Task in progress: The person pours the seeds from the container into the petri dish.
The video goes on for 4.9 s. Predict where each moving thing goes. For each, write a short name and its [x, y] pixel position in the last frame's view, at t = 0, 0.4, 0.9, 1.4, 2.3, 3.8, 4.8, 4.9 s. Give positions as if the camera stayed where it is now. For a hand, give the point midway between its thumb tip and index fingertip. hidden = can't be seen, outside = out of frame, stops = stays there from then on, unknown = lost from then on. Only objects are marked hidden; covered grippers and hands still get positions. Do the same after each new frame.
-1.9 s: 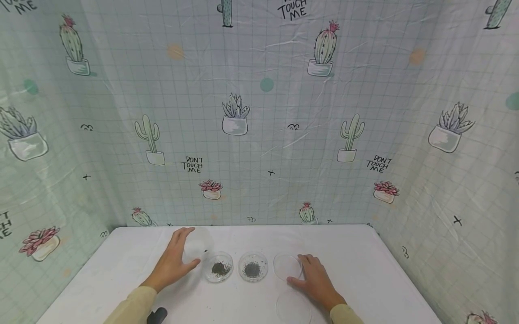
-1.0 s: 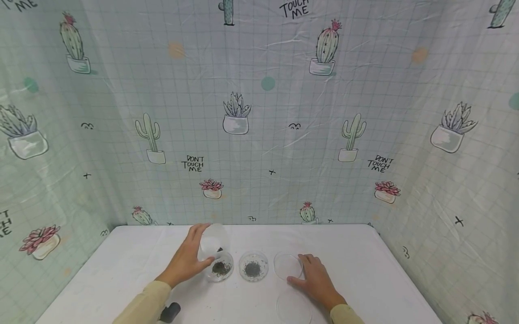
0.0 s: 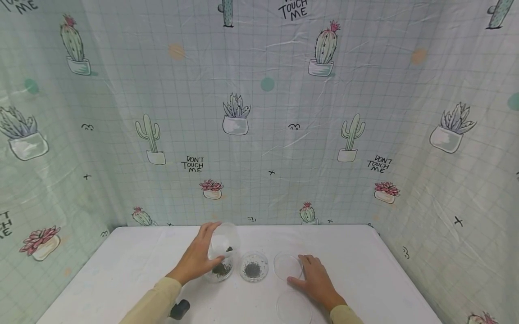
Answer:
clear plastic seed container: [224, 241] [228, 241] [231, 240] [234, 240] [241, 242] [253, 245] [261, 248] [262, 248]
left hand: [220, 241] [224, 241] [227, 241] [231, 242] [238, 243] [253, 247] [260, 247] [261, 247]

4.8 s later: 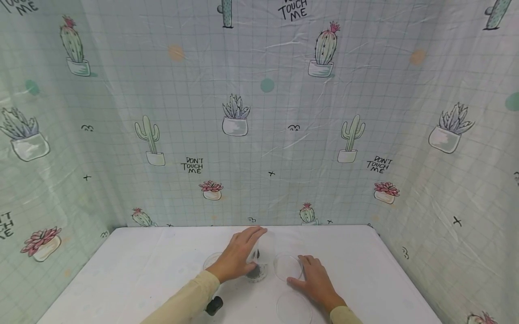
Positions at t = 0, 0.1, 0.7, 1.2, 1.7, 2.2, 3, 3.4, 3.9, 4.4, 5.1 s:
clear plastic seed container: [261, 248] [262, 248] [267, 251] [269, 252] [274, 254] [278, 255] [280, 254] [280, 252] [279, 251] [277, 250] [273, 249]
left hand: [260, 248] [260, 247] [266, 250] [268, 251] [273, 252] [278, 255] [281, 256] [281, 256] [282, 254] [282, 251] [274, 249]

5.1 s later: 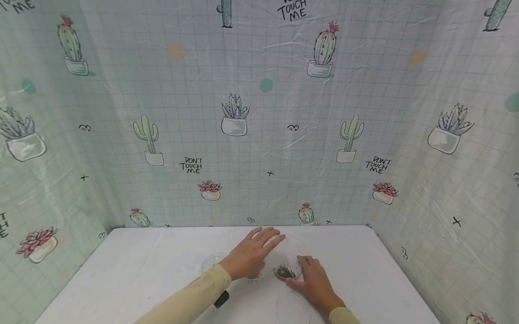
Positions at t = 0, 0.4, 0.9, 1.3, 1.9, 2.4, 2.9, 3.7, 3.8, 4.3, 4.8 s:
clear plastic seed container: [272, 250] [267, 250] [263, 248] [260, 248] [254, 246] [247, 246] [239, 246] [230, 246] [228, 246] [222, 246] [215, 246]
left hand: [273, 250] [267, 250] [262, 250] [258, 247] [253, 246] [247, 246] [239, 246] [227, 246] [225, 246] [217, 247] [210, 248]

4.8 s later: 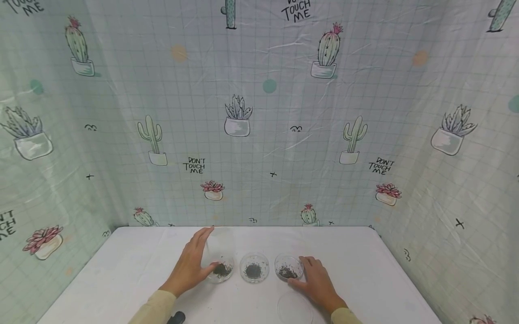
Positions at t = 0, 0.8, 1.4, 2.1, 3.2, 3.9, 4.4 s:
clear plastic seed container: [218, 246] [206, 246] [197, 248] [189, 252] [185, 255] stops
left hand: [213, 247] [200, 248] [191, 249] [184, 251] [178, 255] [192, 248] [203, 251]

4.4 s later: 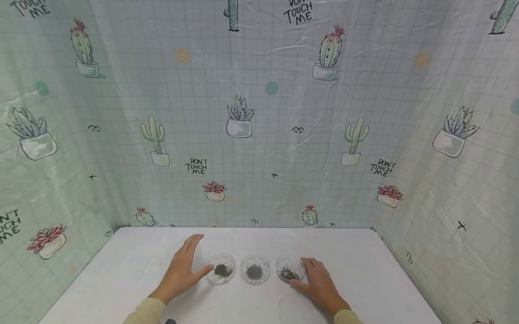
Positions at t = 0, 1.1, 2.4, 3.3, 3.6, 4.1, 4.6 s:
left hand: [205, 251] [234, 256] [264, 277] [281, 299] [285, 304] [293, 309] [296, 310]

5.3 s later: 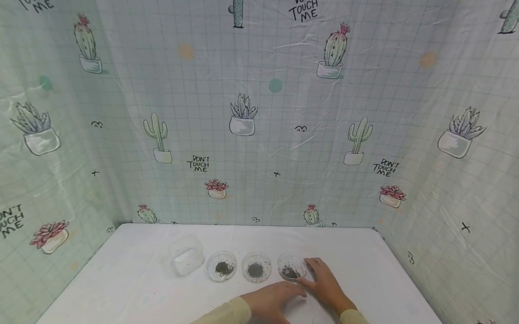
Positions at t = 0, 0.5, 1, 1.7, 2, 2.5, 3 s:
clear petri dish lid: [298, 310] [290, 303] [288, 286] [291, 273] [291, 271] stops
left hand: [300, 313] [292, 301] [289, 285] [293, 275] [294, 272] stops

